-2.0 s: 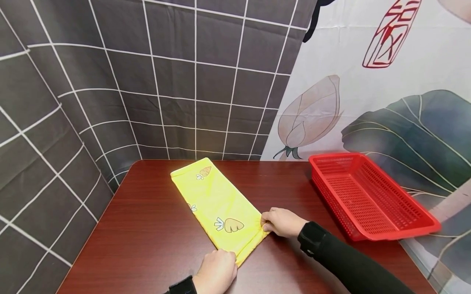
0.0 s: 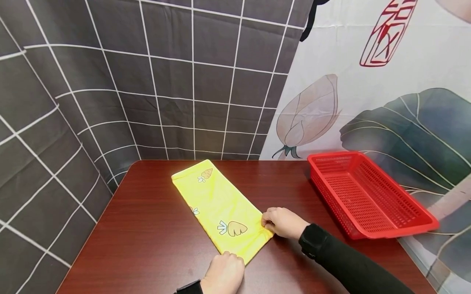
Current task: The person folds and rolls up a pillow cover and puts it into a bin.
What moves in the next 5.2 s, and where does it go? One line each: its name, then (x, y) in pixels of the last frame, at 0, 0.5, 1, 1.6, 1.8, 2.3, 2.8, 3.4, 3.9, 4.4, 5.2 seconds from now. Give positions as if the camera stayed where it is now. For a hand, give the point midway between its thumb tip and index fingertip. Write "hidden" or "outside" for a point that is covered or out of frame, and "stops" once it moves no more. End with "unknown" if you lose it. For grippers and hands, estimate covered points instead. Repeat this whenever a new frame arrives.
yellow carrot-print pillow cover: (221, 210) (220, 209) (220, 208) (220, 209) (223, 209) (226, 209) (226, 207) (226, 206) (225, 206) (229, 209) (230, 209)
left hand: (240, 270) (239, 269) (237, 266) (236, 263) (234, 263) (234, 261) (235, 264) (232, 260) (231, 259) (228, 261) (226, 258)

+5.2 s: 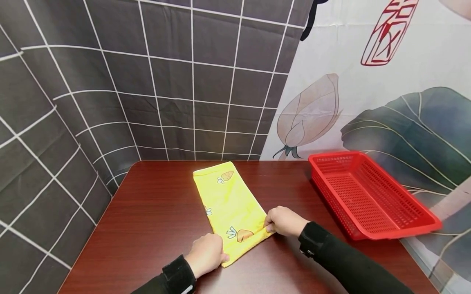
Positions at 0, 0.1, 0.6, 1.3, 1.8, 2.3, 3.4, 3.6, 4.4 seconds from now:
left hand: (227, 259) (228, 258) (233, 263) (231, 258) (229, 256) (228, 251) (224, 249) (223, 248) (230, 244)
right hand: (270, 233) (269, 232) (267, 231) (269, 233) (269, 230) (268, 230) (269, 231) (269, 229) (270, 224)

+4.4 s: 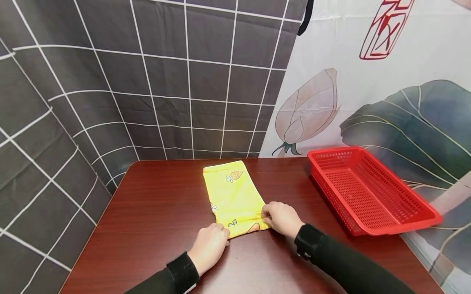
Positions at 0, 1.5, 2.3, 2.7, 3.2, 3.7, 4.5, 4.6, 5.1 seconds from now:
yellow carrot-print pillow cover: (234, 200) (236, 215) stops
left hand: (230, 243) (211, 246) (217, 247) (217, 258) (215, 254) (215, 250) (214, 241) (214, 240) (212, 237)
right hand: (270, 222) (261, 250) (259, 241) (262, 243) stops

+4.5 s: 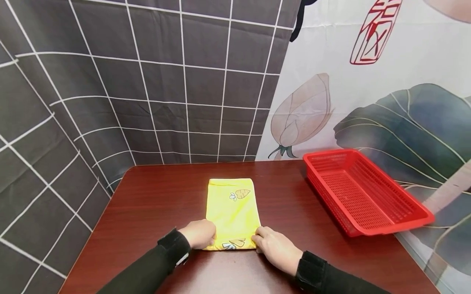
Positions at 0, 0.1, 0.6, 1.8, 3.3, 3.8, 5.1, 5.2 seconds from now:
right hand: (259, 247) (260, 247) (260, 248) (263, 240) (260, 248) (259, 246) (260, 236) (260, 235)

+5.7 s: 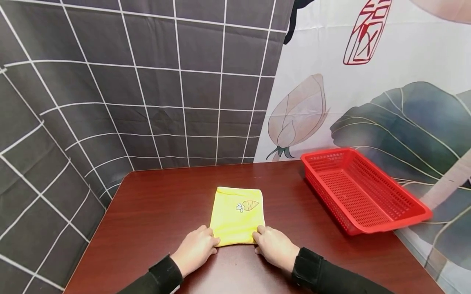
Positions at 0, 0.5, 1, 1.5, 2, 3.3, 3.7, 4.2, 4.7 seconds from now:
left hand: (219, 251) (219, 247) (215, 245) (214, 248) (213, 245) (216, 239) (215, 238) (215, 238) (218, 245)
right hand: (260, 246) (261, 243) (261, 242) (260, 241) (261, 242) (260, 244) (261, 242) (259, 236) (257, 233)

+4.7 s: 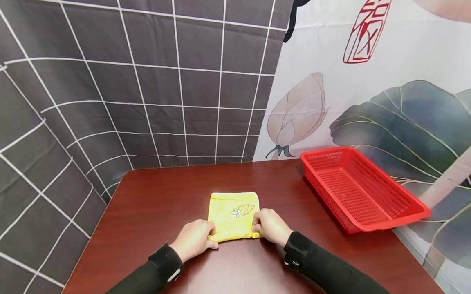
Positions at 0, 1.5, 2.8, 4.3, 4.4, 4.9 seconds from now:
left hand: (218, 243) (212, 237) (214, 244) (212, 245) (212, 244) (213, 233)
right hand: (257, 232) (258, 242) (259, 239) (258, 232) stops

